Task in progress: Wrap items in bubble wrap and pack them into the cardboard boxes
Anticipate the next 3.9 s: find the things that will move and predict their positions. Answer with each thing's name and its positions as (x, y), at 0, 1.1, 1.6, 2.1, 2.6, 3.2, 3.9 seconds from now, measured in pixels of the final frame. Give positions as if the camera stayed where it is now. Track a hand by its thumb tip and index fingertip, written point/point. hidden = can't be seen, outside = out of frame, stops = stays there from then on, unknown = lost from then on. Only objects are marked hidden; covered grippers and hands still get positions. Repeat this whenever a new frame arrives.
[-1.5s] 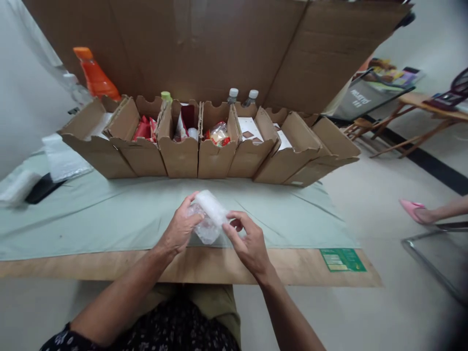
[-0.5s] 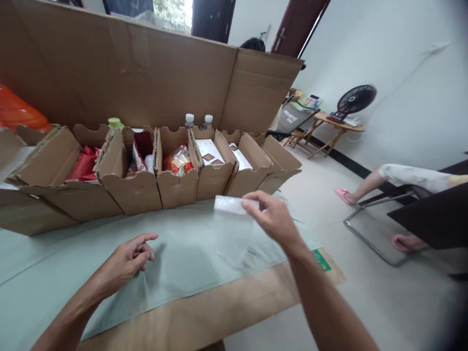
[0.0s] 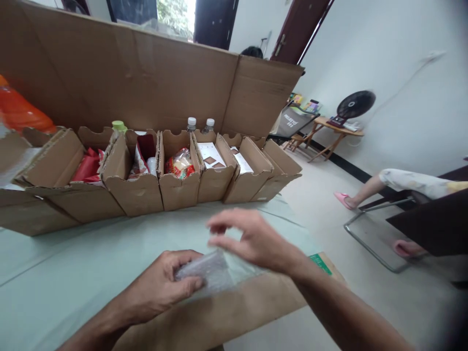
bunch of clear bubble wrap sheets: (208, 273) (178, 256) (147, 257) (161, 262) (162, 264) (145, 265) (151, 264)
left hand: (201, 276)/(205, 267) (147, 243)/(150, 231) (127, 240)/(133, 236) (138, 261)/(142, 234) (144, 255)/(139, 233) (142, 254)/(132, 231) (143, 260)/(143, 248)
right hand: (212, 230)/(207, 225) (233, 161)/(240, 164) (168, 273)/(156, 261) (212, 164)/(208, 170) (211, 160)/(214, 164) (159, 264)/(148, 254) (176, 173)/(173, 175)

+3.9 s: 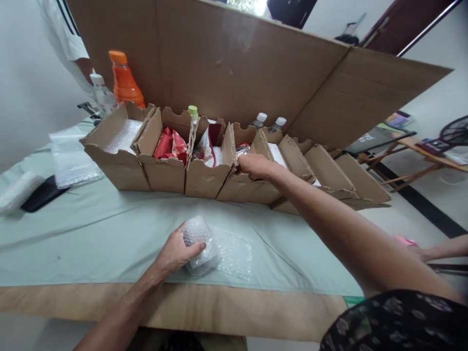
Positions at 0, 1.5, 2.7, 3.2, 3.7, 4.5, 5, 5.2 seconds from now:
bunch of clear bubble wrap sheets: (208, 249) (205, 241) (202, 241) (201, 242) (196, 246) (172, 248) (171, 246) (165, 242)
flat bubble wrap sheet: (124, 136) (124, 136) (124, 136) (124, 136) (124, 136) (124, 136) (120, 111) (117, 92)
left hand: (204, 243)/(200, 231) (198, 228)/(192, 214) (195, 233)/(192, 214) (197, 236)/(197, 225) (188, 241)/(186, 222) (157, 238)/(159, 215) (156, 237)/(160, 215) (149, 235)/(153, 214)

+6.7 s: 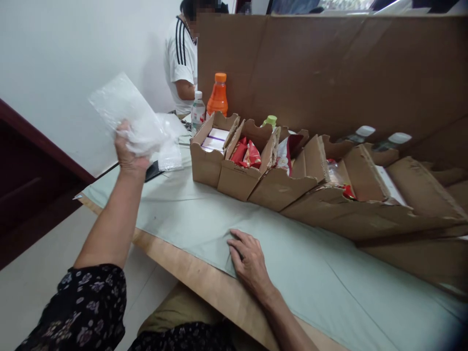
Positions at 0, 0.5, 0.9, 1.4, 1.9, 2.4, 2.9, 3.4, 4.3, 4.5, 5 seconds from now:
bunch of clear bubble wrap sheets: (150, 137) (150, 165) (150, 182) (142, 188) (145, 191) (150, 183) (148, 195) stops
flat bubble wrap sheet: (123, 109) (126, 155) (127, 181) (117, 194) (126, 200) (134, 212) stops
cardboard box with red and pink snack packets: outside outside outside outside outside outside outside outside outside outside (392, 272)
right hand: (234, 246)/(226, 243) (234, 246)/(226, 244) (233, 246)/(226, 244) (232, 247)/(225, 245) (232, 247)/(225, 244) (232, 248)/(225, 244) (229, 252)/(222, 247) (284, 329)/(275, 317) outside outside outside

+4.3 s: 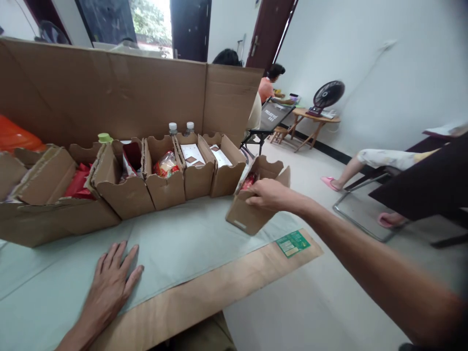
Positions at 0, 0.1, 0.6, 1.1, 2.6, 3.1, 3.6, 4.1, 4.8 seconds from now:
long bubble wrap pouch: outside outside outside outside outside outside outside outside (157, 275)
cardboard box with red and pink snack packets: (256, 197) (245, 201) (196, 203) (199, 205) (195, 194) stops
left hand: (135, 267)/(134, 249) (135, 266)/(134, 250) (142, 262)/(137, 240) (179, 230)/(174, 221) outside outside outside (81, 350)/outside (128, 281)/(134, 256)
right hand: (251, 200)/(246, 200) (227, 197)/(222, 198) (266, 184)/(262, 182) (232, 204)/(220, 205) unknown

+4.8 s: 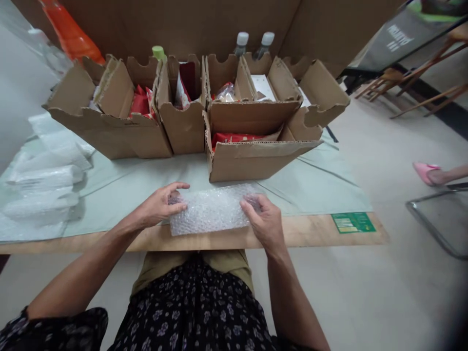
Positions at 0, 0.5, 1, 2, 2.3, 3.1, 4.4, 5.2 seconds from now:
long bubble wrap pouch: (214, 209) (213, 206) (212, 206) (194, 213) (190, 210) (186, 213) (193, 231) (322, 119)
cardboard box with red and pink snack packets: (256, 144) (256, 144) (256, 144) (256, 144) (256, 144) (256, 144) (256, 144) (257, 163)
left hand: (188, 205)/(190, 189) (203, 228)/(208, 209) (197, 225)/(202, 209) (170, 233)/(182, 211) (178, 231)/(183, 217) (178, 230)/(183, 219) (188, 224)/(192, 222) (222, 167)/(235, 161)
right hand: (242, 201)/(241, 199) (208, 221)/(201, 204) (241, 199)/(243, 192) (205, 233)/(202, 226) (215, 231)/(212, 220) (199, 223)/(193, 222) (200, 239)/(195, 232) (330, 109)/(335, 104)

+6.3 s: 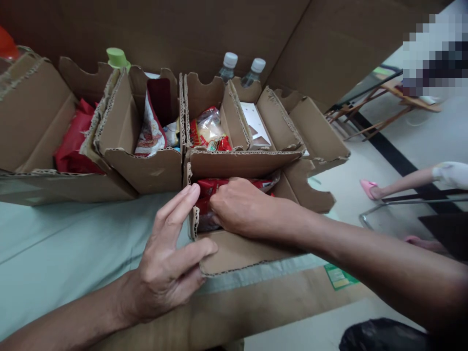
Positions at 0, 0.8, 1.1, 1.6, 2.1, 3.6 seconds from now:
long bubble wrap pouch: (208, 222) (212, 228) (143, 297) (214, 315) (331, 282) hidden
cardboard box with red and pink snack packets: (252, 214) (242, 217) (175, 286) (256, 301) (332, 253) (349, 160)
left hand: (199, 248)/(214, 249) (211, 271)/(195, 227) (140, 326)/(121, 276) outside/(190, 296) outside/(307, 329) (236, 275)/(255, 265)
right hand: (207, 210)/(214, 216) (271, 248)/(270, 227) (236, 308)/(237, 274) (304, 321)/(297, 299) (406, 277)/(376, 238) (328, 195)/(326, 188)

